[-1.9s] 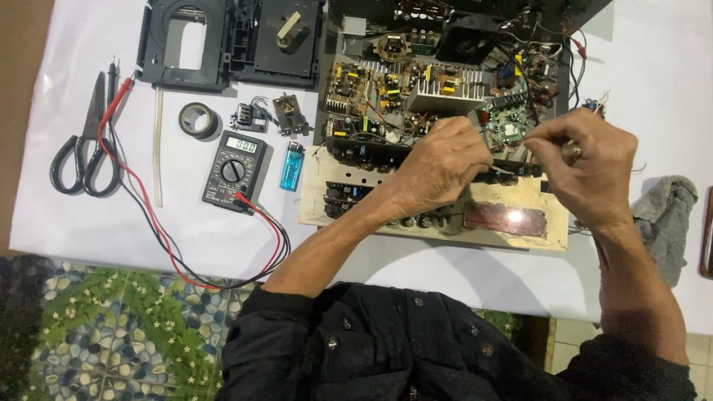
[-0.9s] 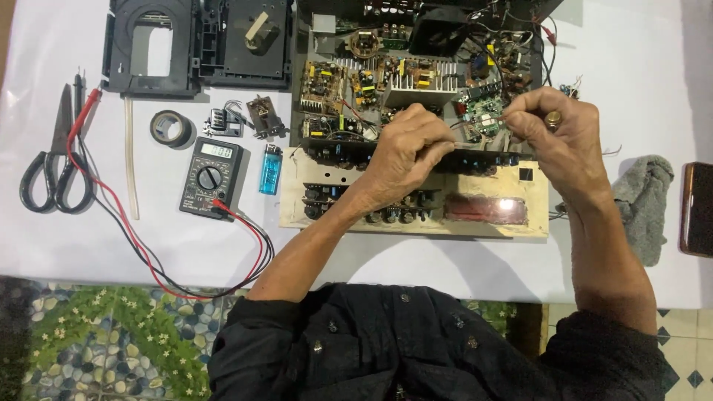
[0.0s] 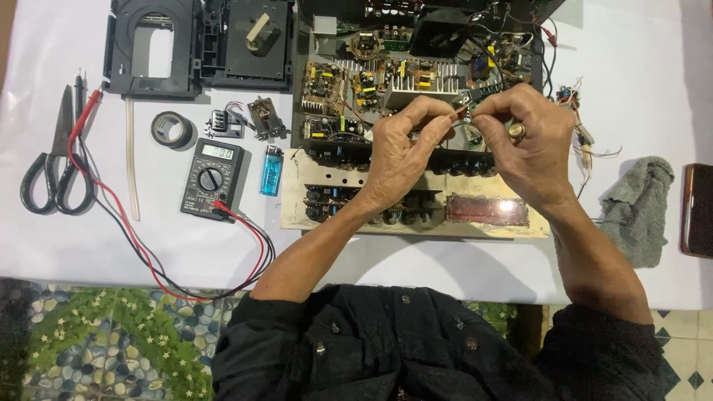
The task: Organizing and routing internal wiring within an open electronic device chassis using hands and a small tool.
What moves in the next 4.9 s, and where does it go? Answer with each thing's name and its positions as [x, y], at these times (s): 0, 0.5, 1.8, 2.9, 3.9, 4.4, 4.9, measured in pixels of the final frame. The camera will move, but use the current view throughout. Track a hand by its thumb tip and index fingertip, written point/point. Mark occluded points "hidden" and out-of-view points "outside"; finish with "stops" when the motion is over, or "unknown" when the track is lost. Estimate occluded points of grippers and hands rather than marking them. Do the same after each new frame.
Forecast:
small screwdriver with brass cap: [516, 131] [504, 131] [501, 138] [479, 132] [470, 121] [489, 124] [482, 127]
pale pink and white cable: [459, 110] [458, 114] [465, 125] [448, 117] [443, 113] [443, 119] [450, 122]
left hand: [450, 113]/[461, 114] [447, 114]/[456, 120] [452, 127]/[454, 132] [428, 119]/[436, 119] [421, 119]/[427, 124] [427, 123]/[430, 130] [429, 126]/[436, 131]
right hand: [478, 107]/[478, 112] [468, 109]/[469, 114] [479, 115]/[471, 121] [455, 108]/[453, 114] [457, 100]/[454, 109] [448, 110]/[450, 112] [463, 109]/[458, 116]

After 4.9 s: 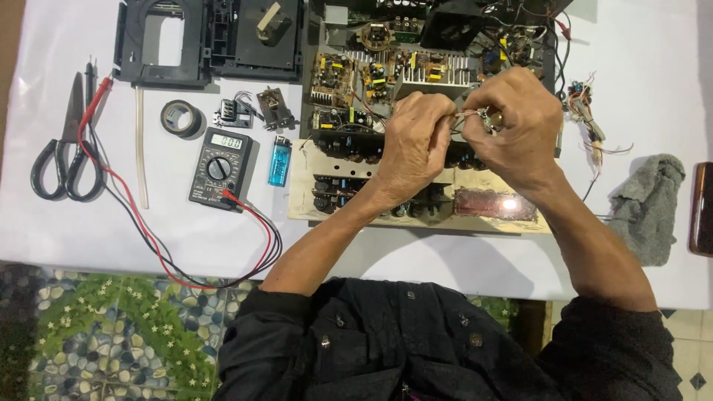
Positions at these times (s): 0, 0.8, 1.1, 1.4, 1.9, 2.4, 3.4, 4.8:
small screwdriver with brass cap: [496, 119] [491, 120] [489, 127] [489, 128] [493, 124] [482, 124] [480, 123] [492, 112]
pale pink and white cable: [463, 114] [462, 112] [455, 114] [453, 114] [461, 115] [459, 115] [457, 113] [462, 98]
left hand: [443, 117]/[450, 122] [444, 115]/[452, 116] [436, 113]/[443, 110] [433, 115]/[444, 113] [445, 120]/[451, 118] [442, 120]/[451, 119] [441, 122]/[446, 120] [452, 103]/[454, 109]
right hand: [477, 101]/[471, 108] [471, 100]/[467, 105] [467, 113]/[463, 117] [468, 112]/[464, 118] [468, 112]/[462, 115] [471, 107]/[461, 107] [469, 101]/[464, 106] [474, 89]/[463, 91]

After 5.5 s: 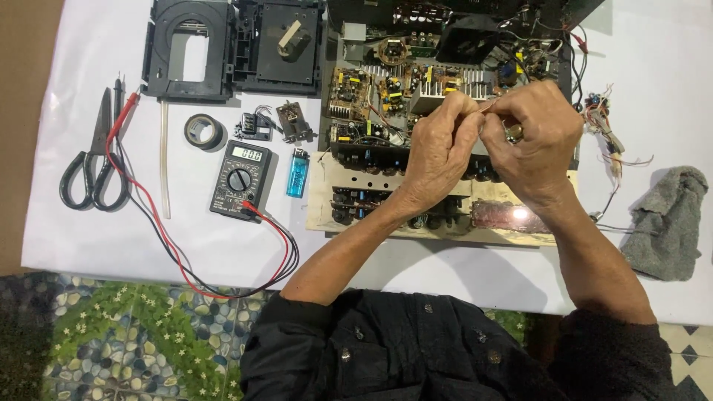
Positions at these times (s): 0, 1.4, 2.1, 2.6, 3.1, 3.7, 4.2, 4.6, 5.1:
small screwdriver with brass cap: [514, 133] [537, 112] [516, 133] [539, 117] [538, 127] [531, 132] [521, 135] [522, 134] [537, 127]
pale pink and white cable: [482, 111] [482, 112] [489, 121] [487, 115] [486, 114] [488, 114] [485, 111] [491, 120] [492, 123]
left hand: [476, 116]/[468, 129] [475, 116]/[480, 128] [480, 120]/[487, 133] [480, 118]/[483, 130] [479, 116]/[481, 132] [483, 118]/[485, 130] [478, 114]/[481, 126] [487, 122]/[490, 135] [489, 122]/[488, 136]
right hand: [496, 108]/[492, 114] [496, 114]/[484, 110] [501, 118]/[496, 124] [495, 110]/[494, 112] [502, 120]/[501, 127] [504, 108]/[502, 118] [501, 103]/[498, 111] [512, 119]/[495, 119] [504, 117]/[496, 119]

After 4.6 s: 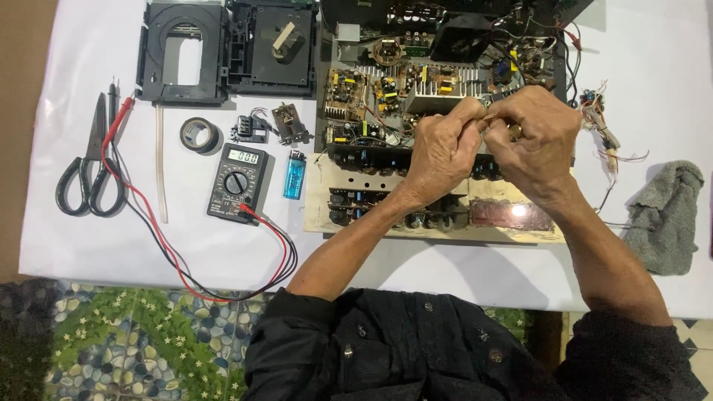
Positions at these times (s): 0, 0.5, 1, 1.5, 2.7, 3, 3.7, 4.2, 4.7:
small screwdriver with brass cap: [515, 131] [529, 124] [515, 135] [532, 118] [542, 120] [542, 125] [532, 140] [532, 136] [519, 126]
right hand: [504, 117]/[488, 116] [496, 114]/[488, 117] [503, 111]/[494, 117] [504, 118]/[488, 123] [502, 105]/[499, 108] [503, 115]/[499, 119] [498, 123]/[502, 128] [502, 111]/[499, 119] [505, 107]/[500, 111]

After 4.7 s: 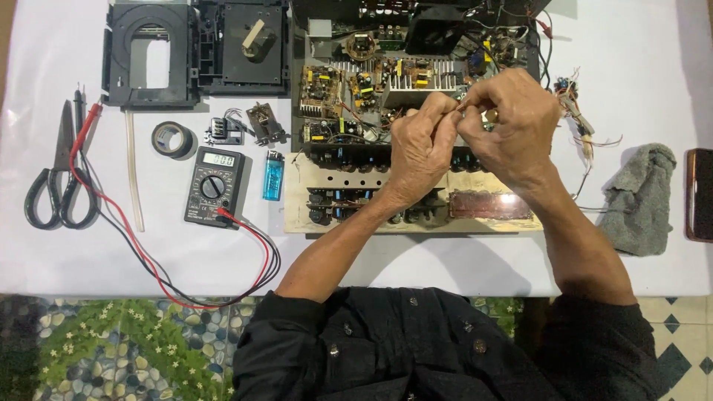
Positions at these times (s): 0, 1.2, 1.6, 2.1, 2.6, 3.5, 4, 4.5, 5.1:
small screwdriver with brass cap: [491, 116] [497, 114] [501, 122] [548, 162] [555, 186] [473, 119] [469, 116] [481, 118] [488, 122]
pale pink and white cable: [458, 108] [453, 101] [459, 103] [459, 105] [452, 103] [436, 115] [425, 111] [434, 112] [440, 122]
thin red and black wire: hidden hidden hidden [481, 147] [482, 166] [440, 131] [439, 132] [445, 129] [441, 135]
left hand: [455, 111]/[457, 123] [450, 104]/[449, 120] [453, 108]/[456, 116] [452, 111]/[462, 105] [443, 108]/[448, 111] [437, 117]/[432, 110] [422, 113]/[418, 118] [429, 116]/[429, 116] [437, 122]/[441, 121]
right hand: [477, 98]/[472, 102] [472, 92]/[467, 98] [479, 97]/[479, 111] [515, 140]/[523, 152] [518, 176]/[524, 179] [440, 103]/[454, 104] [431, 87]/[449, 96] [454, 95]/[459, 107] [455, 107]/[454, 116]

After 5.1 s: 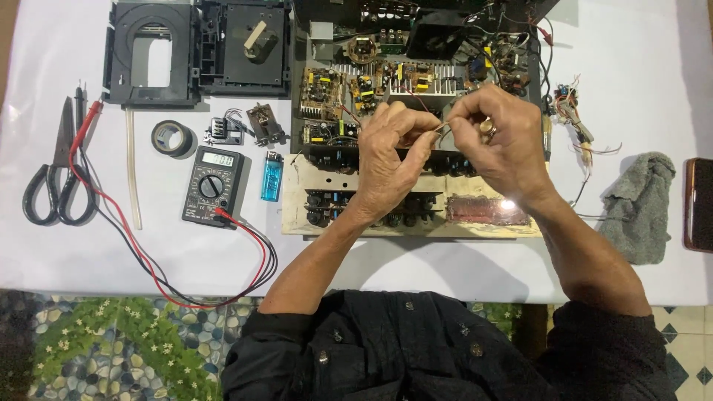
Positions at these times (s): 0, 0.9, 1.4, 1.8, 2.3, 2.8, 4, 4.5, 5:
small screwdriver with brass cap: [487, 129] [486, 143] [490, 133] [489, 135] hidden hidden hidden [530, 137] [432, 155]
pale pink and white cable: [439, 128] [444, 133] [450, 127] [449, 126] [423, 113] [423, 106] [367, 90] [347, 113] [344, 111]
thin red and black wire: [439, 141] hidden hidden hidden [448, 130] [449, 130] [385, 134] [385, 139] [377, 146]
left hand: [435, 128]/[439, 128] [442, 129]/[444, 132] [444, 127]/[447, 129] [441, 124]/[446, 130] [490, 148]/[447, 127] [611, 318]/[646, 312] [359, 96]/[366, 94] [329, 116]/[336, 113] [310, 129]/[310, 120]
right hand: [454, 113]/[452, 122] [449, 129]/[449, 133] [458, 122]/[456, 131] [467, 116]/[463, 124] [466, 95]/[477, 114] [465, 88]/[465, 97] [423, 129]/[423, 117] [438, 140]/[445, 142] [434, 157]/[441, 148]

